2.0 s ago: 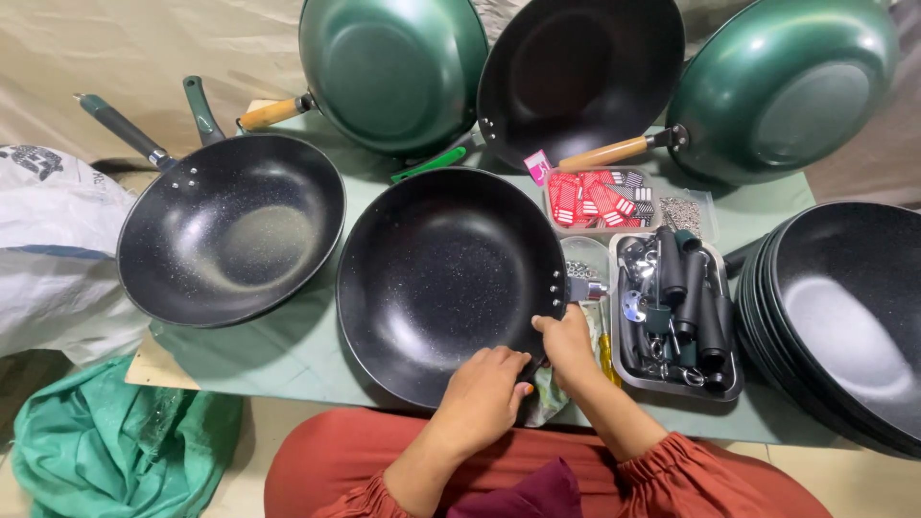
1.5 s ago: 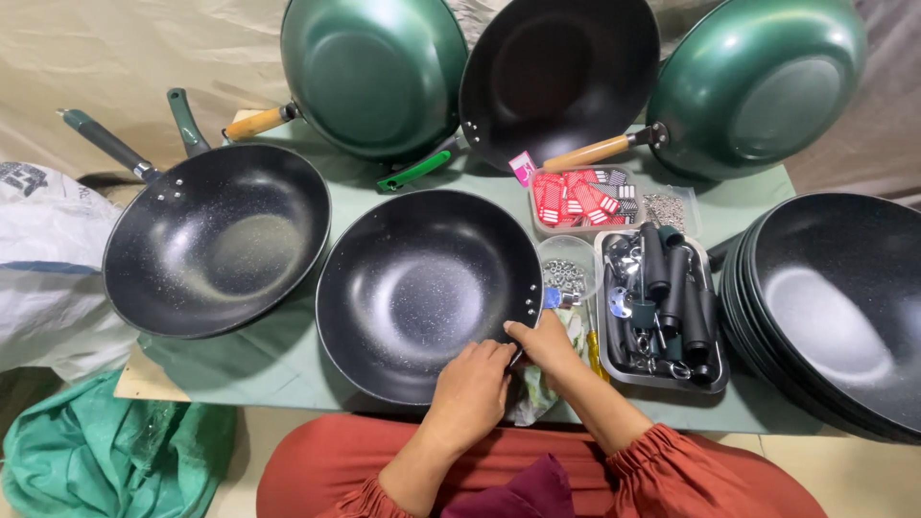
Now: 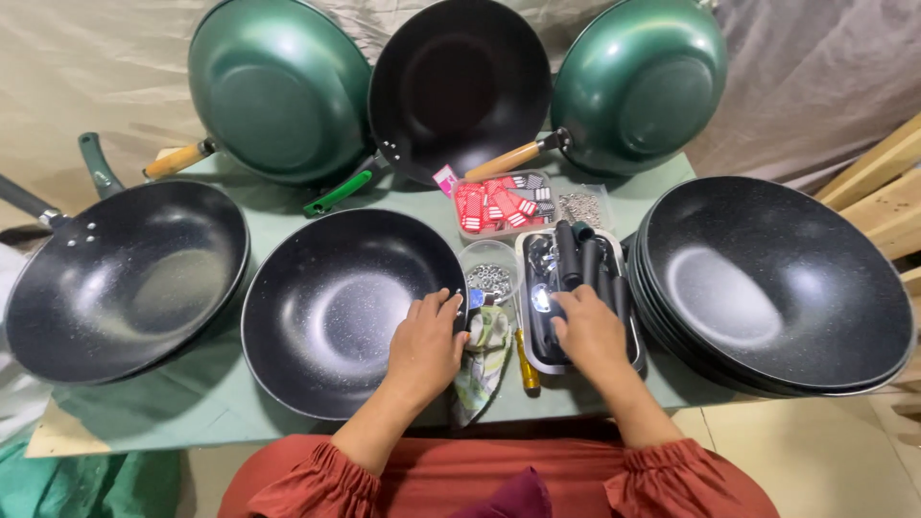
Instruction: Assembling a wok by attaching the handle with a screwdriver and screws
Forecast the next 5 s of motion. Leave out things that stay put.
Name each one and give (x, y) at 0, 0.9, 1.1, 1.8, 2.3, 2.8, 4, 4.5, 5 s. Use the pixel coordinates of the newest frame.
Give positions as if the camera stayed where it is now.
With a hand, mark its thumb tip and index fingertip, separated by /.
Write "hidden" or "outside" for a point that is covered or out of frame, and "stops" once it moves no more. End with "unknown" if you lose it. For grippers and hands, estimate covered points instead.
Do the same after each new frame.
yellow-handled screwdriver: (524, 357) (524, 357) (524, 357) (524, 357) (524, 357) (521, 342) (497, 358) (391, 301) (394, 306)
black wok handle: (590, 268) (590, 268) (584, 252) (566, 249) (570, 276) (573, 290) stops
left hand: (463, 337)/(456, 299) (471, 343)/(468, 312) (467, 351)/(465, 318) (461, 343)/(458, 315) (466, 348)/(463, 321) (486, 358)/(502, 342) (490, 380)/(487, 388) (388, 330)/(389, 310) (386, 326)/(386, 311)
right hand: (558, 324)/(555, 302) (572, 304)/(589, 263) (577, 289)/(586, 254) (571, 283)/(590, 229) (573, 303)/(582, 272) (533, 379)/(526, 376) (451, 421)/(450, 429) (488, 290)/(485, 279) (472, 296)/(473, 288)

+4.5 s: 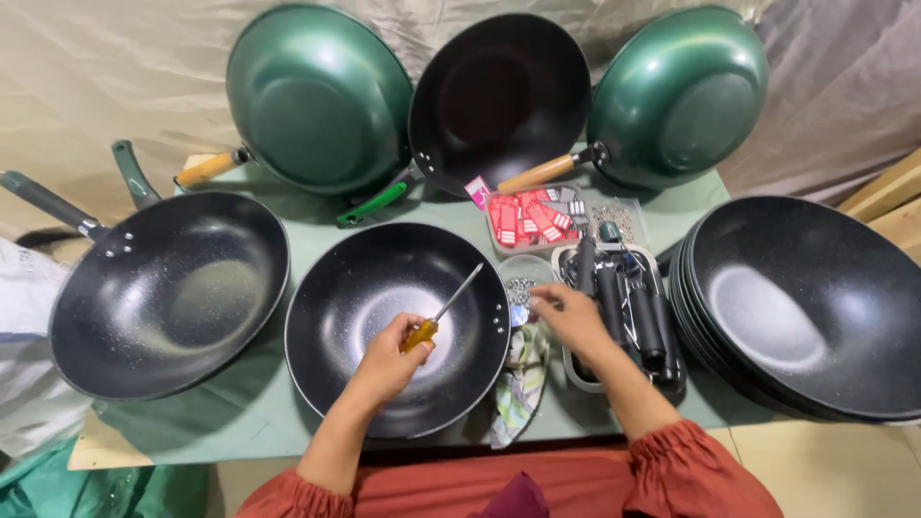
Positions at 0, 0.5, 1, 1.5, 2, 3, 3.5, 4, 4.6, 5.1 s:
right hand: (527, 308)/(524, 296) (507, 312)/(507, 303) stops

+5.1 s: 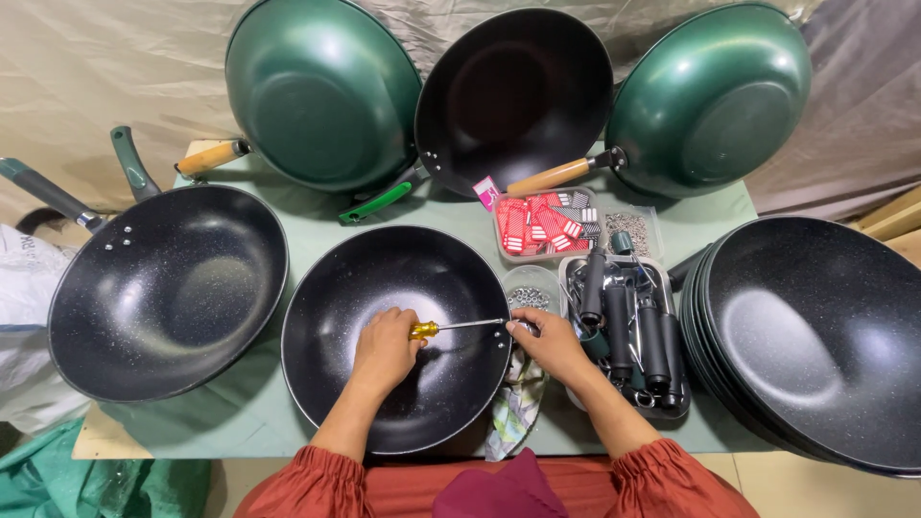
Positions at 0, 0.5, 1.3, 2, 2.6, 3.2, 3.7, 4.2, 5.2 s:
left hand: (419, 344)/(414, 330) (419, 342)/(413, 328) (425, 343)/(419, 331) (428, 346)/(420, 333) (431, 350)/(422, 337) stops

